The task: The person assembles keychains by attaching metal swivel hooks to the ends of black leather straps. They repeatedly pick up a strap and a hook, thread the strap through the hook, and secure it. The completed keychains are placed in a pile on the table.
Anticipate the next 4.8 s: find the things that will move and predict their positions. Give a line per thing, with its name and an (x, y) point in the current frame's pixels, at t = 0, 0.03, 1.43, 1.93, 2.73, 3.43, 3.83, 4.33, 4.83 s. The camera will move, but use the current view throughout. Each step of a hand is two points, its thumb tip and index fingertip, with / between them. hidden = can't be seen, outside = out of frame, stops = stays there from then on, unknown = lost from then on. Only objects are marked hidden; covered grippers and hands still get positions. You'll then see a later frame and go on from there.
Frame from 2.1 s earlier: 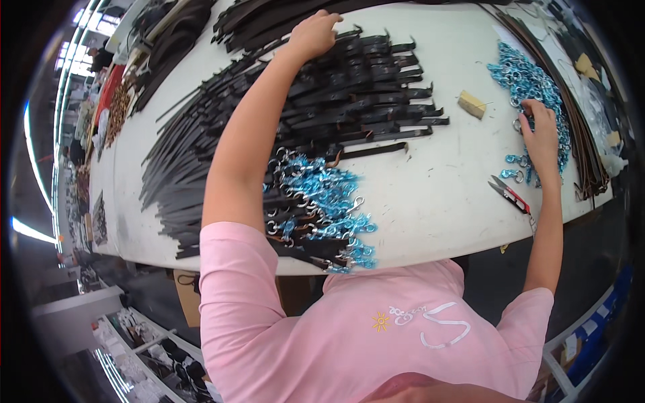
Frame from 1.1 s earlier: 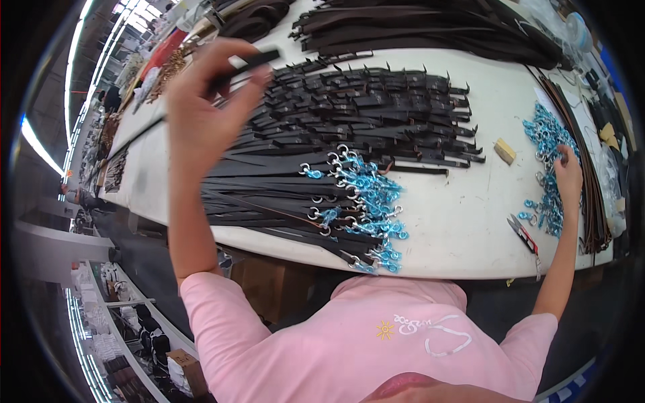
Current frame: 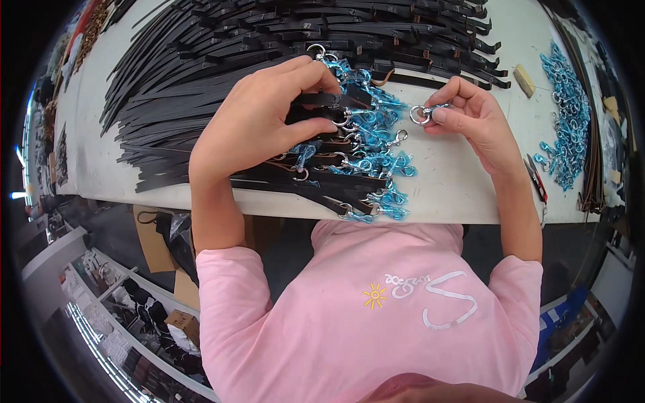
black leather strap: (307, 99) (308, 100) (299, 92) (281, 76) (291, 81) (303, 91) (292, 87) (300, 88) (287, 82)
metal swivel hook with blue film: (427, 114) (427, 115) (447, 86) (468, 99) (452, 95) (457, 108) (459, 116) (468, 121) (476, 126)
left hand: (329, 129)/(329, 91) (328, 128)/(329, 90) (434, 71)/(426, 89) (414, 86)/(433, 66) (425, 103)/(441, 76) (438, 137)/(461, 107) (423, 116)/(431, 96) (419, 111)/(425, 93) (433, 111)/(428, 107)
right hand: (436, 112)/(433, 103) (435, 113)/(433, 105) (461, 96)/(456, 82) (484, 112)/(489, 102) (460, 105)/(464, 87) (454, 131)/(435, 117) (454, 109)/(440, 109) (452, 108)/(444, 110) (455, 104)/(448, 105)

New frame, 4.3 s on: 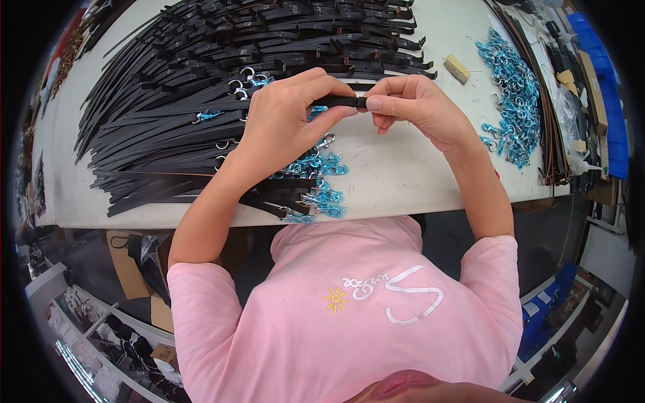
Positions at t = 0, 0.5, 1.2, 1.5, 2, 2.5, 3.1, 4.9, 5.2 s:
black leather strap: (234, 107) (223, 103) (217, 104) (224, 103) (219, 103) (220, 103) stops
metal swivel hook with blue film: (389, 112) (398, 115) (397, 113) (396, 117) (396, 116) (398, 117) (398, 116) (385, 97) (385, 97)
left hand: (341, 112)/(345, 95) (352, 109)/(351, 108) (356, 96)/(353, 106) (355, 103)/(353, 107) (355, 100)/(353, 107) (354, 101)/(351, 110) (357, 97)/(355, 108) (357, 96)/(353, 109) (355, 100)/(350, 110)

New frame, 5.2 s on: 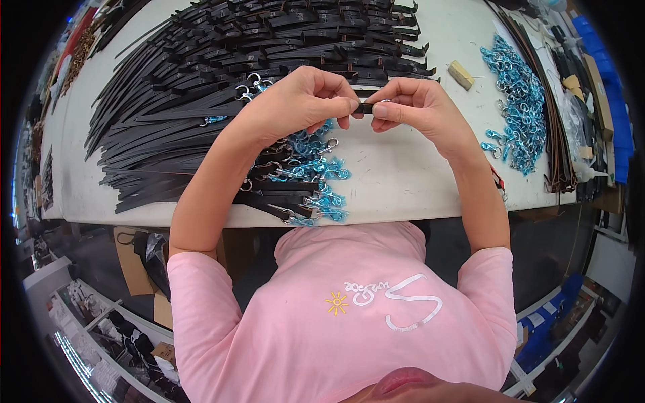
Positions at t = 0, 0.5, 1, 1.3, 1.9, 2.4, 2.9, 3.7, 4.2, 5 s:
black leather strap: (230, 110) (228, 110) (229, 109) (228, 109) (237, 113) (243, 119) (247, 119) (248, 119) (249, 121) (254, 123)
metal swivel hook with blue film: (387, 103) (387, 103) (386, 104) (386, 103) (389, 106) hidden hidden hidden hidden (387, 120)
left hand: (358, 106)/(353, 116) (360, 107)/(354, 116) (359, 107)/(355, 117) (359, 108)/(354, 117) (357, 119)/(354, 120) (348, 124)/(354, 107) (354, 127)/(355, 111) (345, 125)/(351, 110) (351, 128)/(354, 116) (353, 133)/(358, 121)
right hand: (376, 107)/(371, 104) (376, 106)/(369, 105) (376, 107)/(370, 107) (376, 107)/(370, 107) (377, 111)/(370, 109) (380, 115)/(373, 118) (375, 119)/(372, 124) (371, 120)/(370, 125) (374, 121)/(368, 124) (381, 127)/(373, 129)

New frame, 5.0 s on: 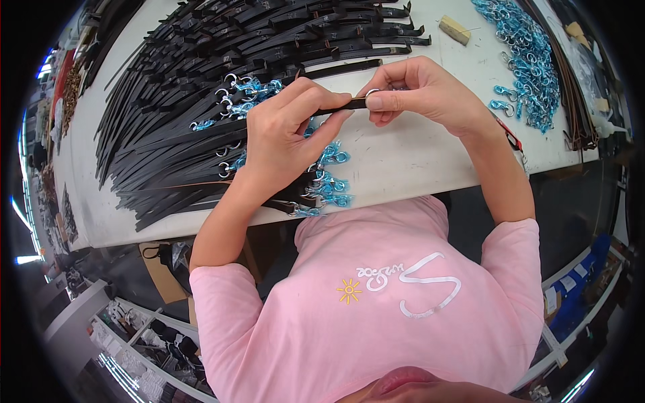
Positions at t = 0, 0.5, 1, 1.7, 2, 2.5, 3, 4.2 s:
black leather strap: (236, 126) (230, 133) (222, 131) (229, 128) (238, 127) (238, 126) (240, 132) (247, 132)
left hand: (342, 113)/(343, 100) (338, 112)/(338, 103) (353, 94)/(352, 109) (341, 103)/(342, 101) (345, 104)/(343, 104) (354, 103)/(351, 105) (350, 118)/(347, 105) (350, 116)/(347, 104)
right hand: (369, 101)/(363, 104) (358, 104)/(364, 111) (359, 101)/(363, 108) (366, 93)/(361, 97) (376, 98)/(367, 93) (380, 102)/(375, 103) (356, 108)/(367, 117) (360, 107)/(372, 119)

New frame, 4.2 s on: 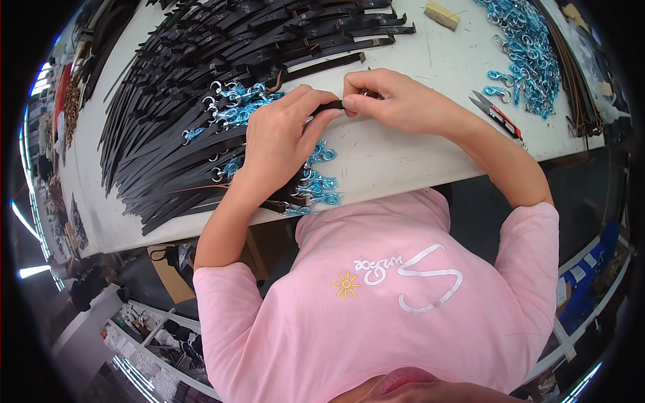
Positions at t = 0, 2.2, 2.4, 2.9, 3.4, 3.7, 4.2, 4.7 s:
right hand: (345, 103)/(359, 114) (361, 104)/(361, 102) stops

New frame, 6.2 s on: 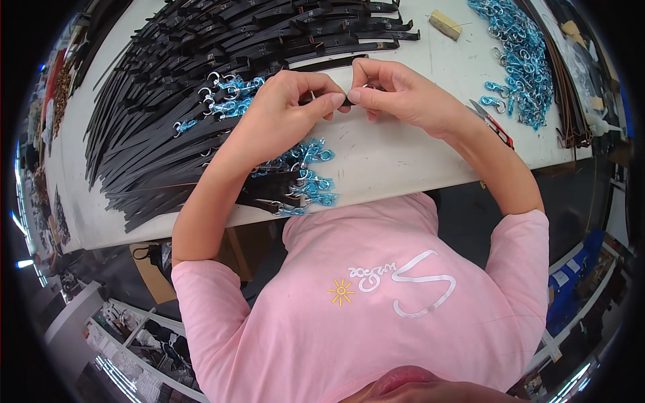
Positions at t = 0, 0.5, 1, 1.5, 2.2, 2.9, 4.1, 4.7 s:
black leather strap: (227, 126) (227, 124) (233, 123) (232, 123) (224, 126) (229, 122) (115, 166) (160, 119)
metal swivel hook with blue film: (370, 87) (369, 79) (369, 84) (367, 85) (382, 96) (384, 106) (192, 102) hidden
left hand: (343, 97)/(339, 103) (338, 90)/(337, 99) (335, 93)/(337, 100) (338, 99)/(335, 95) (336, 104)/(333, 89) (331, 105)/(333, 88) (85, 184)/(87, 200) (165, 41)/(165, 38)
right hand: (346, 93)/(362, 102) (362, 90)/(352, 87) (360, 91)/(355, 92) (357, 91)/(354, 92) (359, 81)/(360, 95) (356, 86)/(357, 103) (181, 136)/(188, 118) (479, 23)/(479, 15)

